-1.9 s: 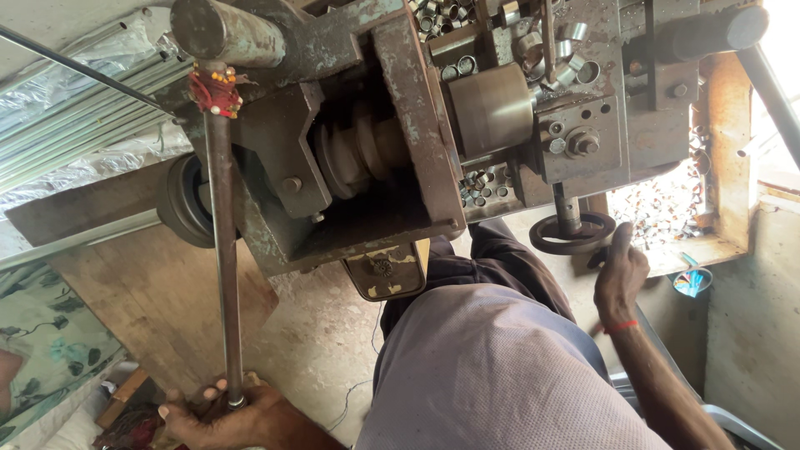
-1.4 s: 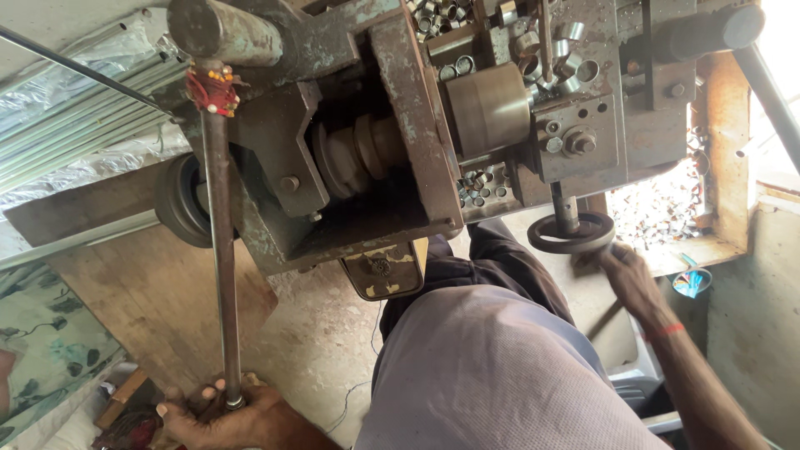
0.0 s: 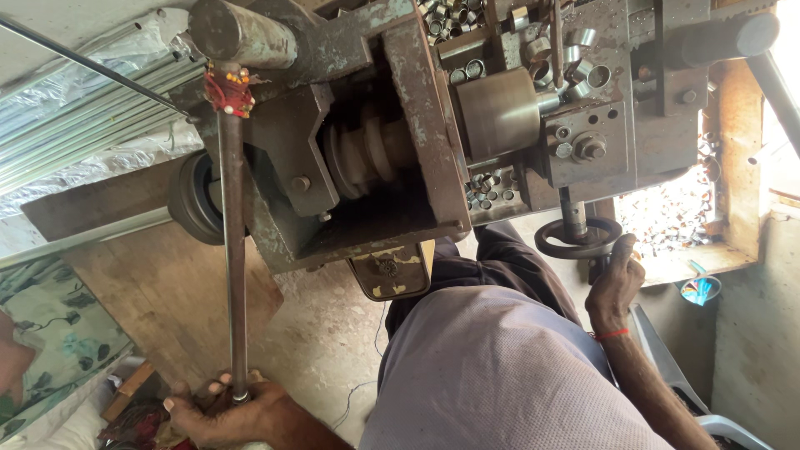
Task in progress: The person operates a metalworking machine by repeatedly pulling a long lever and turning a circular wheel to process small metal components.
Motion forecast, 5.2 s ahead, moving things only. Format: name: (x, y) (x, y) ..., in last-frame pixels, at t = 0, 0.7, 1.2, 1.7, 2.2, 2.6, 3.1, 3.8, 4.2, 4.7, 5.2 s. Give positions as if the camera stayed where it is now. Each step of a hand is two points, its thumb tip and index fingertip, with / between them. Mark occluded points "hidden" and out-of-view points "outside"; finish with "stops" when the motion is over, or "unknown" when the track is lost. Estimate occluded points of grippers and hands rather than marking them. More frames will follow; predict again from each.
left hand: (171, 404)/(187, 383) (173, 404)/(194, 386) (217, 359)/(171, 402) (171, 407)/(183, 378) (165, 401)/(181, 380) (165, 400)/(183, 378) (166, 402)/(186, 376) (172, 410)/(180, 379) (166, 409)/(190, 389) (203, 390)/(184, 392) (171, 399)/(189, 378)
right hand: (633, 237)/(594, 255) (612, 236)/(589, 266) (591, 261)/(574, 263) (539, 251)/(541, 245) (553, 258)/(550, 270) (635, 233)/(593, 248) (646, 226)/(606, 255) (578, 265)/(566, 269) (560, 246)/(558, 241) (539, 255)/(539, 253) (641, 232)/(596, 248)

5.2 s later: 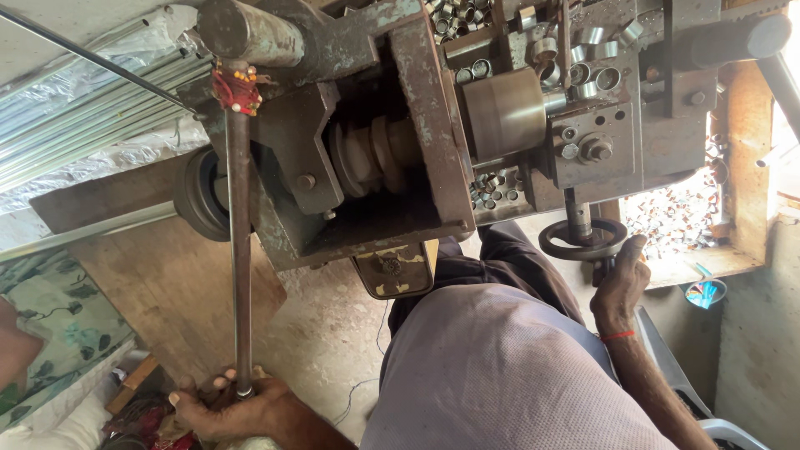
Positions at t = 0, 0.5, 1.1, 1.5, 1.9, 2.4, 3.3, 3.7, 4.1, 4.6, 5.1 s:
left hand: (175, 399)/(193, 378) (170, 402)/(193, 384) (171, 401)/(194, 385) (234, 375)/(192, 406) (180, 401)/(194, 387) (172, 403)/(196, 385) (174, 402)/(191, 385) (195, 394)/(184, 383) (192, 408)/(188, 403) (173, 406)/(201, 389) (175, 406)/(199, 385)
right hand: (645, 236)/(600, 252) (656, 229)/(614, 260) (602, 256)/(587, 257) (576, 242)/(573, 233) (599, 245)/(594, 239) (626, 239)/(589, 255) (593, 245)/(578, 267) (603, 260)/(584, 262) (570, 241)/(569, 237) (556, 250)/(554, 248) (637, 236)/(598, 259)

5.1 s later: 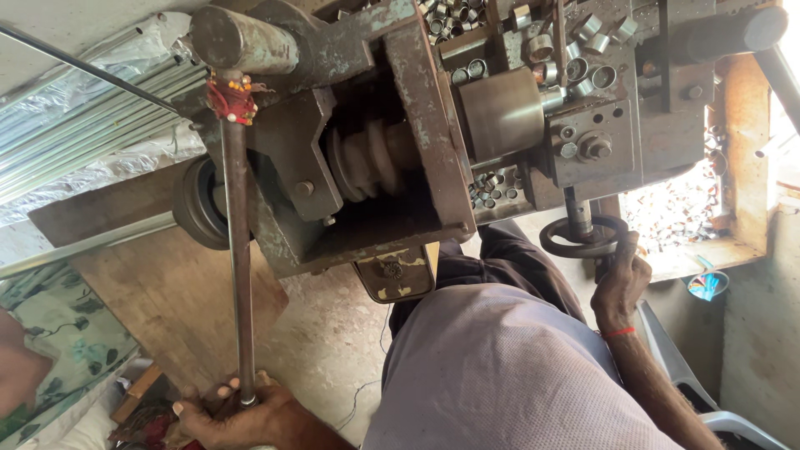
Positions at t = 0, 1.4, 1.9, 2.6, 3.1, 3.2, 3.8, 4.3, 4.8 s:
left hand: (177, 410)/(201, 389) (237, 378)/(201, 418) (227, 380)/(186, 408) (225, 380)/(186, 407) (220, 382)/(180, 403) (225, 382)/(191, 406) (226, 370)/(182, 401) (233, 375)/(193, 412) (229, 374)/(184, 413)
right hand: (637, 233)/(598, 257) (568, 242)/(568, 234) (602, 250)/(589, 243) (643, 235)/(601, 253) (654, 224)/(616, 259) (649, 223)/(617, 254) (590, 258)/(579, 261) (536, 252)/(543, 253) (562, 262)/(549, 272)

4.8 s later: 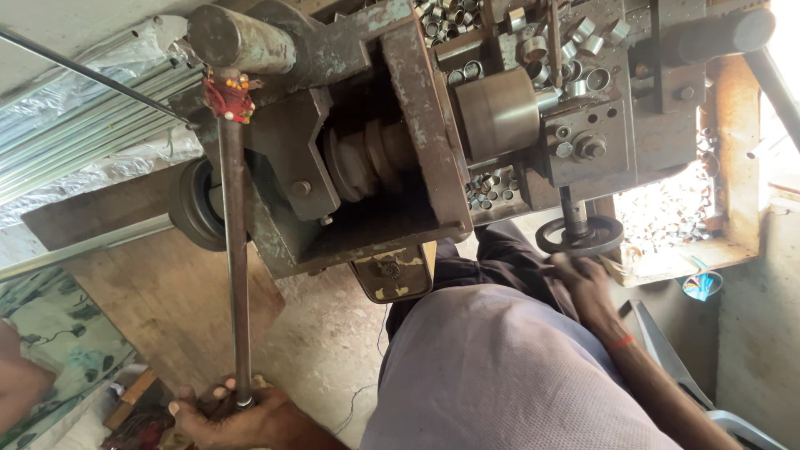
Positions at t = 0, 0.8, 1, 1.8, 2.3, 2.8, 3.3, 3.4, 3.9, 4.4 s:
left hand: (229, 371)/(184, 409) (213, 390)/(182, 397) (232, 373)/(191, 406) (237, 373)/(196, 413) (176, 407)/(197, 383) (169, 407)/(193, 383) (172, 405)/(192, 385) (171, 408)/(190, 383) (178, 399)/(204, 386) (241, 380)/(198, 407)
right hand: (561, 258)/(548, 269) (655, 229)/(613, 258) (650, 222)/(608, 253) (552, 237)/(553, 232) (598, 238)/(586, 232) (621, 230)/(584, 246) (649, 224)/(606, 247) (651, 221)/(607, 247) (537, 242)/(542, 237) (545, 238)/(554, 228)

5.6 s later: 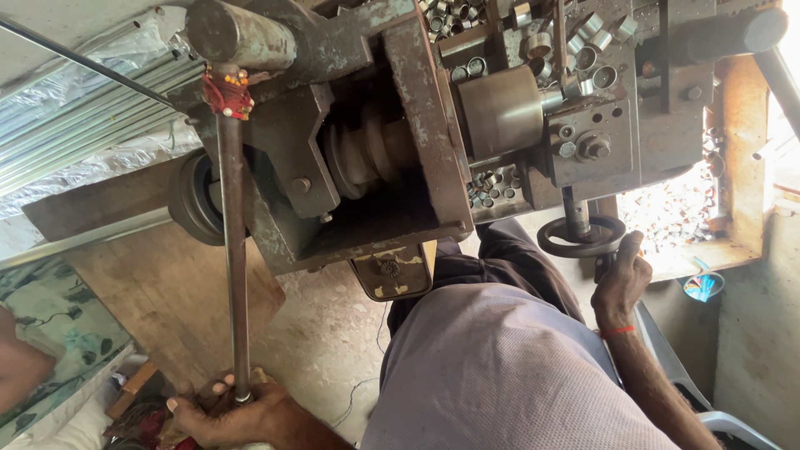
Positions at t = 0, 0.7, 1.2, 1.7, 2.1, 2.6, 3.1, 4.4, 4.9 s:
left hand: (170, 404)/(190, 386) (174, 401)/(199, 387) (170, 404)/(204, 389) (174, 403)/(204, 389) (172, 403)/(193, 378) (173, 400)/(195, 382) (174, 404)/(200, 390) (231, 363)/(184, 402) (181, 406)/(199, 389)
right hand: (642, 232)/(601, 250) (583, 246)/(574, 263) (558, 263)/(548, 271) (555, 260)/(550, 258) (556, 259)/(551, 265) (648, 226)/(602, 246) (647, 219)/(612, 246) (605, 248)/(597, 241) (623, 232)/(590, 260)

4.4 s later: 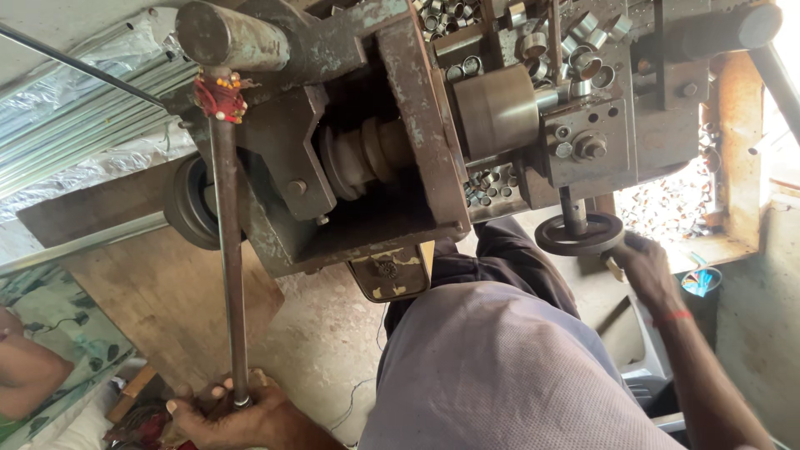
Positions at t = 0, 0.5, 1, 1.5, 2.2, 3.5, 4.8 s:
left hand: (224, 366)/(177, 406) (174, 409)/(193, 391) (232, 366)/(178, 399) (230, 383)/(185, 409) (235, 388)/(186, 412) (170, 407)/(189, 388) (227, 382)/(185, 413)
right hand: (601, 248)/(593, 240) (619, 232)/(586, 260) (646, 227)/(602, 251) (542, 249)/(540, 260) (580, 244)/(570, 228) (648, 225)/(604, 249) (569, 240)/(564, 227)

